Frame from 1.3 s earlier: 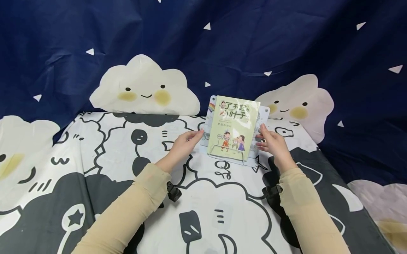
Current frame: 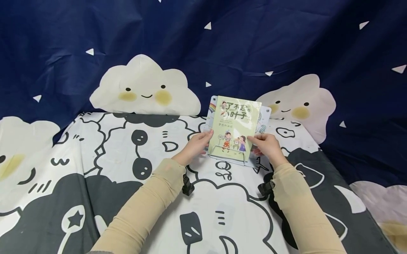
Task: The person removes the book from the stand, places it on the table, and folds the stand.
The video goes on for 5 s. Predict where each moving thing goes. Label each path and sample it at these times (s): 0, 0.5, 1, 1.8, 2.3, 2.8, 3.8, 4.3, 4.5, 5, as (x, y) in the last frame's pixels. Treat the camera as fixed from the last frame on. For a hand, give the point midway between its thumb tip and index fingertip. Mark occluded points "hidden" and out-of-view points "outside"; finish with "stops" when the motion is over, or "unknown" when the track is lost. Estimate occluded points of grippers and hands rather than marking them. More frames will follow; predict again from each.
green children's book: (234, 128) (234, 126) (234, 121) (234, 113) (227, 116) (220, 120) (200, 131) (188, 133) (182, 133) (167, 133)
left hand: (217, 131) (216, 131) (215, 128) (214, 121) (207, 125) (200, 128) (185, 136) (175, 137) (169, 138) (154, 136)
right hand: (255, 138) (254, 138) (253, 134) (253, 125) (250, 127) (243, 130) (226, 136) (216, 138) (209, 140) (194, 142)

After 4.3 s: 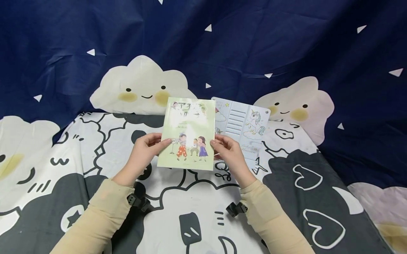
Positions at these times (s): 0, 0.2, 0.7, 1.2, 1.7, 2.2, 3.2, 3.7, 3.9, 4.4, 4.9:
green children's book: (188, 133) (182, 134) (167, 133) (156, 134) (146, 135) (139, 139) (138, 149) stops
left hand: (175, 138) (169, 139) (154, 136) (141, 135) (130, 135) (123, 138) (127, 147) unknown
right hand: (216, 139) (209, 141) (194, 143) (182, 143) (170, 146) (162, 150) (162, 158) (162, 159) (161, 160) (160, 161) (163, 157)

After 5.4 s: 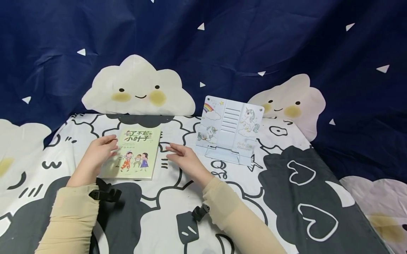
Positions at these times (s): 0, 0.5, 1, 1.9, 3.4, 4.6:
left hand: (121, 137) (140, 133) (156, 133) (190, 138) (217, 144) (214, 140)
right hand: (172, 149) (187, 144) (213, 137) (249, 130) (264, 135) (260, 140)

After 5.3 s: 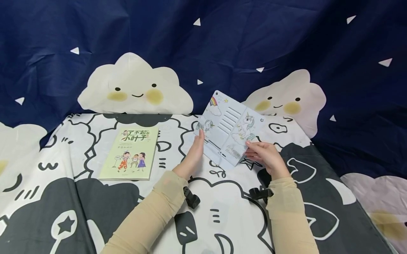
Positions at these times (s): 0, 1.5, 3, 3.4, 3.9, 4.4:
left hand: (205, 132) (207, 138) (200, 130) (201, 131) (217, 134) (228, 140)
right hand: (250, 145) (241, 154) (225, 156) (228, 154) (238, 148) (245, 145)

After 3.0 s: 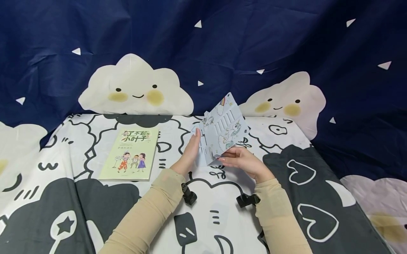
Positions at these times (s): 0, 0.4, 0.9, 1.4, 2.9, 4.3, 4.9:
light blue unicorn book stand: (222, 130) (222, 130) (221, 129) (222, 128) (211, 127) (204, 132) (204, 132)
left hand: (201, 131) (201, 132) (218, 135) (228, 141) (218, 140) (210, 141) (209, 141)
right hand: (225, 157) (229, 155) (238, 150) (245, 146) (248, 142) (247, 141) (237, 138)

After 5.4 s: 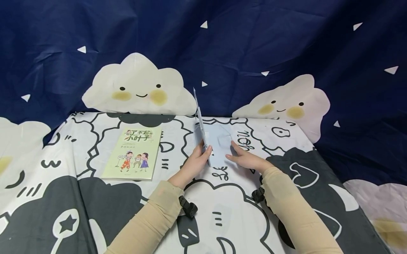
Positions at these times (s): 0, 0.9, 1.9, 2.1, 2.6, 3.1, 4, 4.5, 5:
light blue unicorn book stand: (207, 133) (207, 133) (208, 129) (209, 128) (212, 127) (214, 127) (218, 128) (220, 128) (222, 129)
right hand: (234, 147) (230, 155) (231, 137) (231, 128) (227, 115) (229, 118) (234, 119) (237, 120) (240, 121)

